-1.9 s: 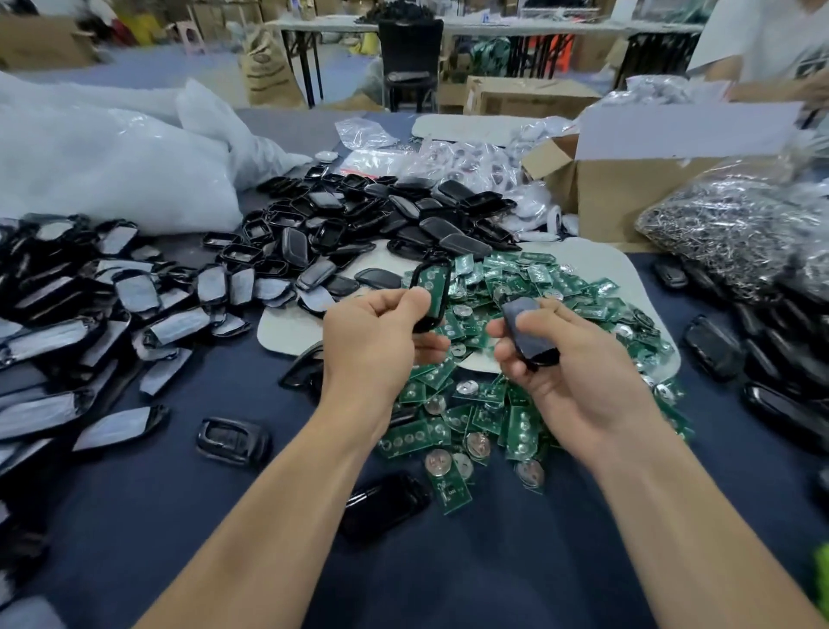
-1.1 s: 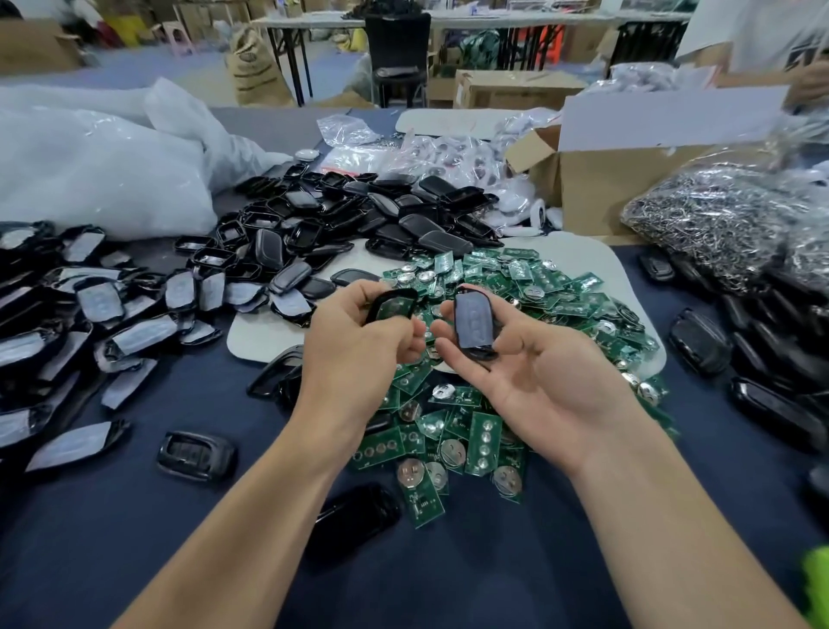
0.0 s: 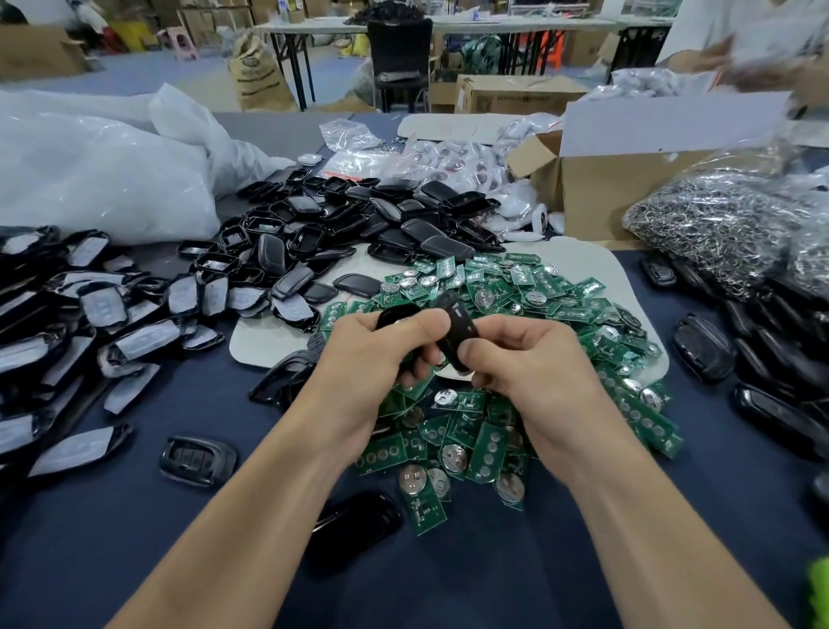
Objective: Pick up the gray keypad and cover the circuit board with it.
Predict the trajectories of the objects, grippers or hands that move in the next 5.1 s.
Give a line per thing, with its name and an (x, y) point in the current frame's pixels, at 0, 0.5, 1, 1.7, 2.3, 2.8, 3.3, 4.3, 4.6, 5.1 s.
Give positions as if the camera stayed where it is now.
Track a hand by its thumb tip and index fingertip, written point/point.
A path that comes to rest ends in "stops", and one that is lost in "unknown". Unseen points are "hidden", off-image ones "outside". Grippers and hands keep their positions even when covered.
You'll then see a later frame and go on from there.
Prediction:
black key fob housing: (399, 327) (393, 319) (369, 312) (395, 322) (424, 324) (397, 322) (442, 310) (454, 330) (457, 330) (463, 334)
green circuit board: hidden (391, 316) (365, 336) (393, 349) (437, 333) (477, 319) (472, 323) (459, 335) stops
black cover with gray keypad: (457, 329) (480, 309) (457, 373) (465, 368) stops
left hand: (446, 321)/(438, 351) (419, 314)/(435, 313) (393, 303)/(408, 308) (406, 311)/(430, 316) (425, 303)/(464, 320) (405, 328)/(423, 306) (437, 351)/(443, 330) (450, 357)/(461, 357) (444, 356)/(454, 357) (447, 349)/(462, 354)
right hand: (455, 352)/(446, 343) (475, 329)/(477, 324) (473, 354)/(454, 347) (433, 358)/(431, 316) (417, 369)/(419, 322) (487, 317)/(496, 297) (482, 313)/(488, 304) (459, 321)/(477, 313) (460, 315)/(476, 305) (469, 322)/(477, 326)

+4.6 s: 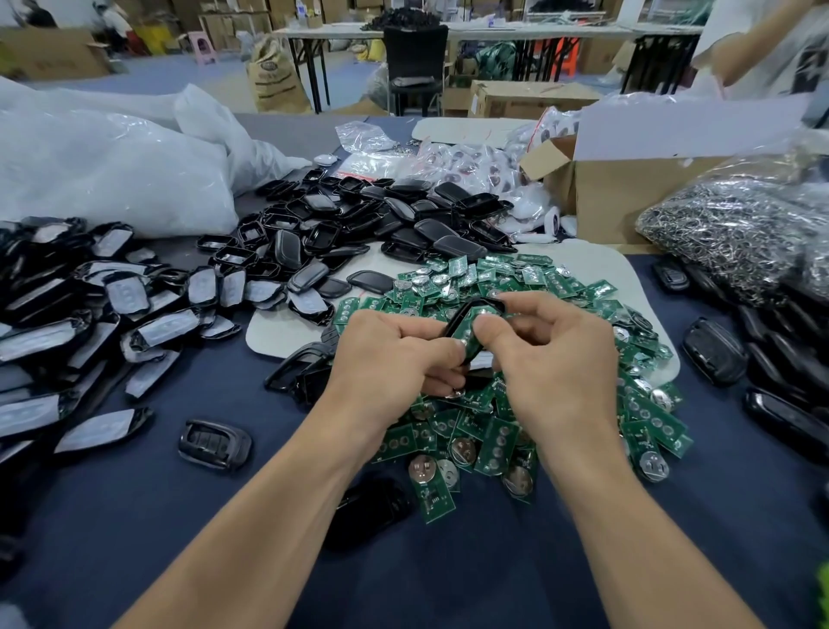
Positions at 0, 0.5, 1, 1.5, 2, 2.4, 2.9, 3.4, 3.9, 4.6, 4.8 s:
black key fob housing: (471, 326) (477, 329) (461, 331) (418, 315) (436, 313) (441, 309) (432, 305) (430, 304) (439, 309) stops
green circuit board: (473, 328) (477, 332) (464, 332) (419, 312) (436, 305) (444, 302) (433, 294) (437, 300) (440, 306) (432, 307) (431, 307)
black cover with gray keypad: (481, 363) (481, 363) (481, 363) (490, 360) (474, 327) (467, 340) (459, 340) (458, 332) (470, 314) (454, 319) (457, 319)
left hand: (458, 351)/(468, 352) (461, 344)/(476, 349) (463, 337)/(489, 316) (423, 326)/(423, 306) (444, 328)/(452, 320) (455, 332)/(458, 311) (463, 327)/(449, 312) (444, 304)/(450, 311) (439, 312)/(459, 301) (442, 322)/(461, 309) (448, 324)/(468, 311)
right hand: (475, 311)/(491, 302) (483, 318)/(491, 322) (476, 328)/(479, 323) (489, 355)/(485, 346) (466, 346)/(474, 335) (461, 350)/(464, 347) (478, 332)/(437, 352) (475, 329)/(436, 336) (474, 324)/(463, 315) (437, 342)/(451, 324) (438, 348)/(449, 323)

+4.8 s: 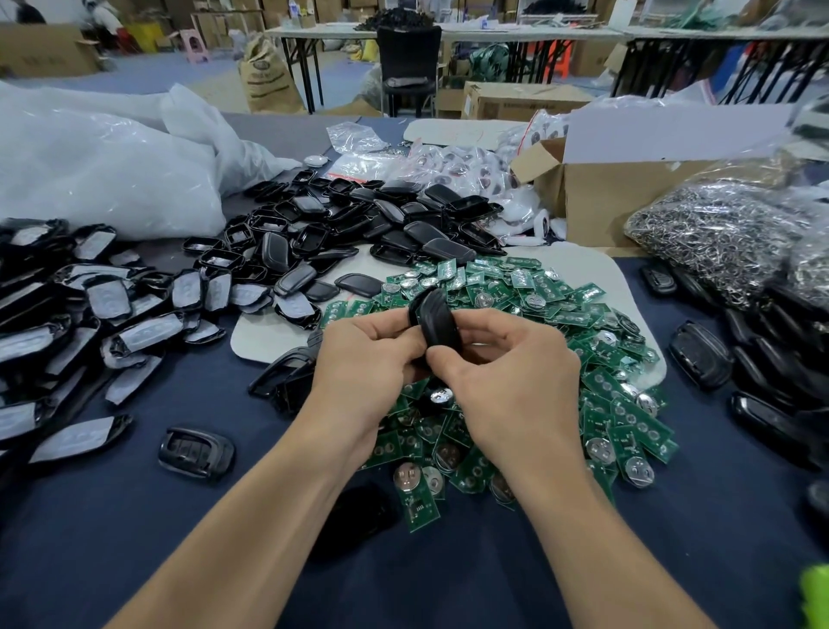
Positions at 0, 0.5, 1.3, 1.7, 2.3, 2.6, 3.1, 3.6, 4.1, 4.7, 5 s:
black key fob housing: (424, 318) (434, 319) (411, 317) (409, 321) (433, 317) (433, 319) (423, 314) (418, 321) (436, 327) (451, 328) (453, 329)
green circuit board: (416, 312) (415, 314) (412, 316) (409, 318) (434, 314) (434, 310) (424, 308) (419, 318) (437, 322) hidden hidden
black cover with gray keypad: (440, 324) (443, 319) (486, 314) (496, 324) (469, 336) (465, 344) (456, 351) (469, 330) (453, 329) (459, 328) (461, 329)
left hand: (434, 329)/(453, 316) (441, 322)/(460, 314) (414, 319)/(422, 319) (415, 320)/(426, 311) (440, 331)/(454, 308) (450, 327)/(449, 310) (435, 330)/(419, 303) (415, 320)/(425, 310) (438, 328)/(447, 302) (432, 335)/(453, 306) (435, 337)/(458, 310)
right hand: (422, 353)/(432, 329) (426, 344)/(441, 296) (477, 340)/(461, 315) (489, 332)/(481, 318) (457, 334)/(467, 340) (458, 345)/(463, 347) (461, 340)/(448, 341) (473, 326)/(447, 305) (443, 342)/(446, 319) (438, 335)/(457, 314) (439, 335)/(458, 314)

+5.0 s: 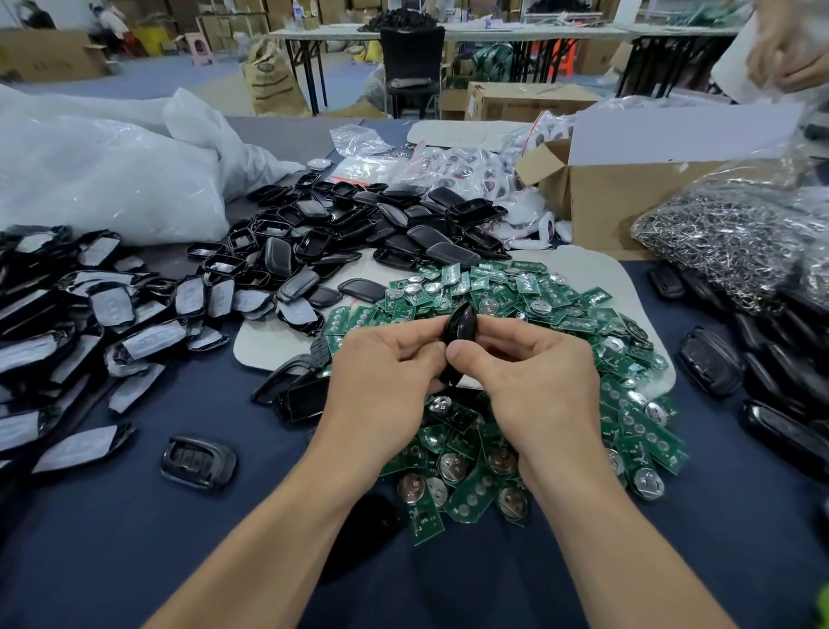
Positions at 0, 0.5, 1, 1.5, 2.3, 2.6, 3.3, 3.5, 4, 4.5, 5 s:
black key fob housing: (457, 337) (455, 339) (440, 353) (443, 350) (442, 344) (442, 353) (445, 353) (451, 352) (465, 345) (460, 335) (450, 334)
black cover with gray keypad: (465, 337) (460, 339) (444, 353) (446, 350) (444, 344) (445, 353) (445, 353) (451, 352) (465, 342) (460, 332) (453, 334)
left hand: (439, 345)/(463, 317) (444, 345)/(456, 304) (443, 357)/(442, 326) (445, 356)/(442, 322) (438, 347)/(438, 311) (432, 321)/(441, 318) (432, 327)/(449, 316) (440, 336)/(454, 324) (449, 340)/(457, 314) (448, 337)/(454, 308) (449, 333)/(449, 302)
right hand: (443, 344)/(462, 322) (440, 360)/(450, 333) (421, 382)/(430, 344) (421, 378)/(438, 352) (425, 370)/(426, 325) (424, 369)/(428, 299) (450, 348)/(444, 337) (447, 351)/(447, 333) (450, 350)/(455, 320) (458, 345)/(461, 318) (439, 352)/(446, 333)

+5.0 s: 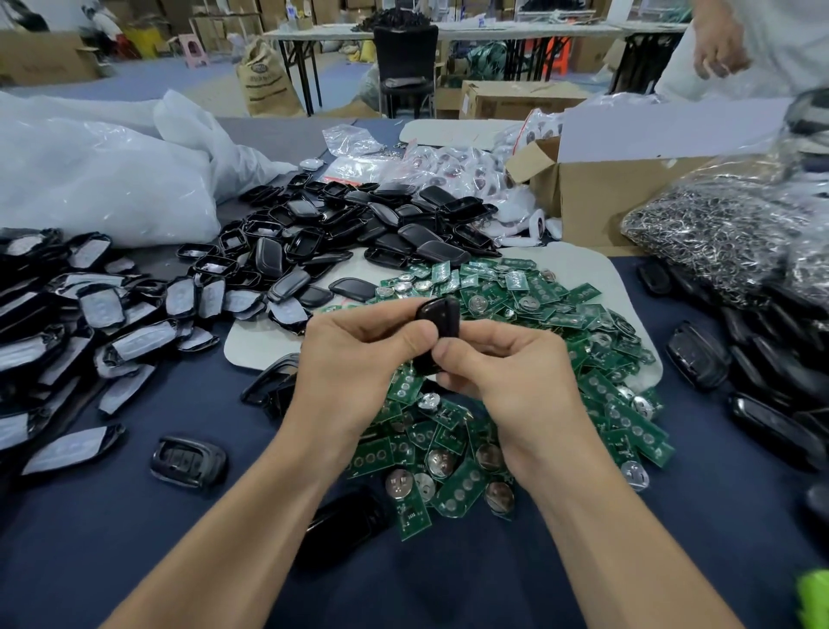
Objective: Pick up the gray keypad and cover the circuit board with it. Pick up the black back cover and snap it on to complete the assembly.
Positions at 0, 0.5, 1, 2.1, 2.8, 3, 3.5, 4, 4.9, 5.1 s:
black key fob housing: (437, 331) (419, 336) (418, 348) (452, 321) (462, 341) (780, 192) hidden hidden hidden hidden
black cover with gray keypad: (439, 331) (419, 336) (418, 347) (452, 321) (462, 341) (780, 192) hidden hidden hidden hidden
left hand: (435, 330)/(435, 300) (436, 338)/(445, 308) (438, 349)/(447, 322) (440, 343)/(458, 302) (442, 345)/(442, 298) (413, 328)/(417, 297) (331, 310)/(341, 275) (277, 273)/(296, 255) (429, 355)/(443, 349) (428, 355)/(442, 346)
right hand: (426, 349)/(432, 330) (448, 335)/(443, 325) (438, 354)/(452, 360) (439, 355)/(433, 337) (454, 362)/(448, 348) (569, 266)/(595, 243) (454, 366)/(449, 332) (474, 339)/(456, 332) (475, 334)/(477, 324) (484, 320)/(488, 324)

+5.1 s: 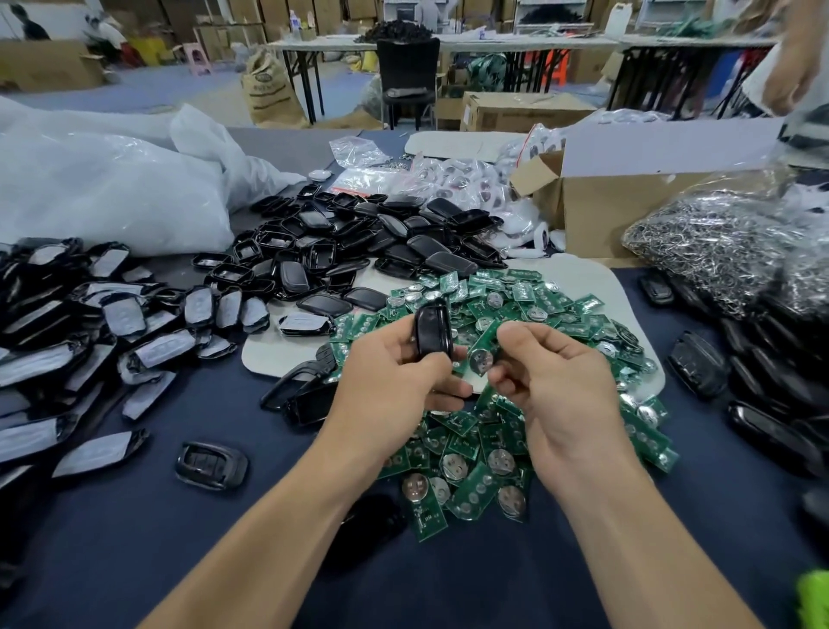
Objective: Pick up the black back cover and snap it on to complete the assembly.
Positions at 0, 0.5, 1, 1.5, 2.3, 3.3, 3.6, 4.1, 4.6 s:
black key fob housing: (433, 332) (426, 330) (443, 333) (449, 352) (454, 352) (461, 348) (461, 353) (451, 341) (355, 310)
green circuit board: (486, 350) (500, 347) (491, 349) (463, 352) (466, 352) (464, 352) (466, 354) (452, 342) (356, 303)
left hand: (440, 363)/(454, 355) (446, 369)/(454, 330) (441, 374)/(442, 361) (440, 370)/(457, 377) (442, 364)/(449, 359) (450, 364)/(455, 380) (453, 356)/(464, 364) (431, 354)/(434, 322) (360, 320)/(357, 301)
right hand: (494, 330)/(498, 333) (506, 327)/(514, 346) (473, 366)/(480, 327) (475, 342)/(474, 335) (473, 343)/(483, 343) (469, 350)/(472, 349) (466, 353)/(469, 351) (451, 366)/(448, 317) (437, 370)/(426, 360)

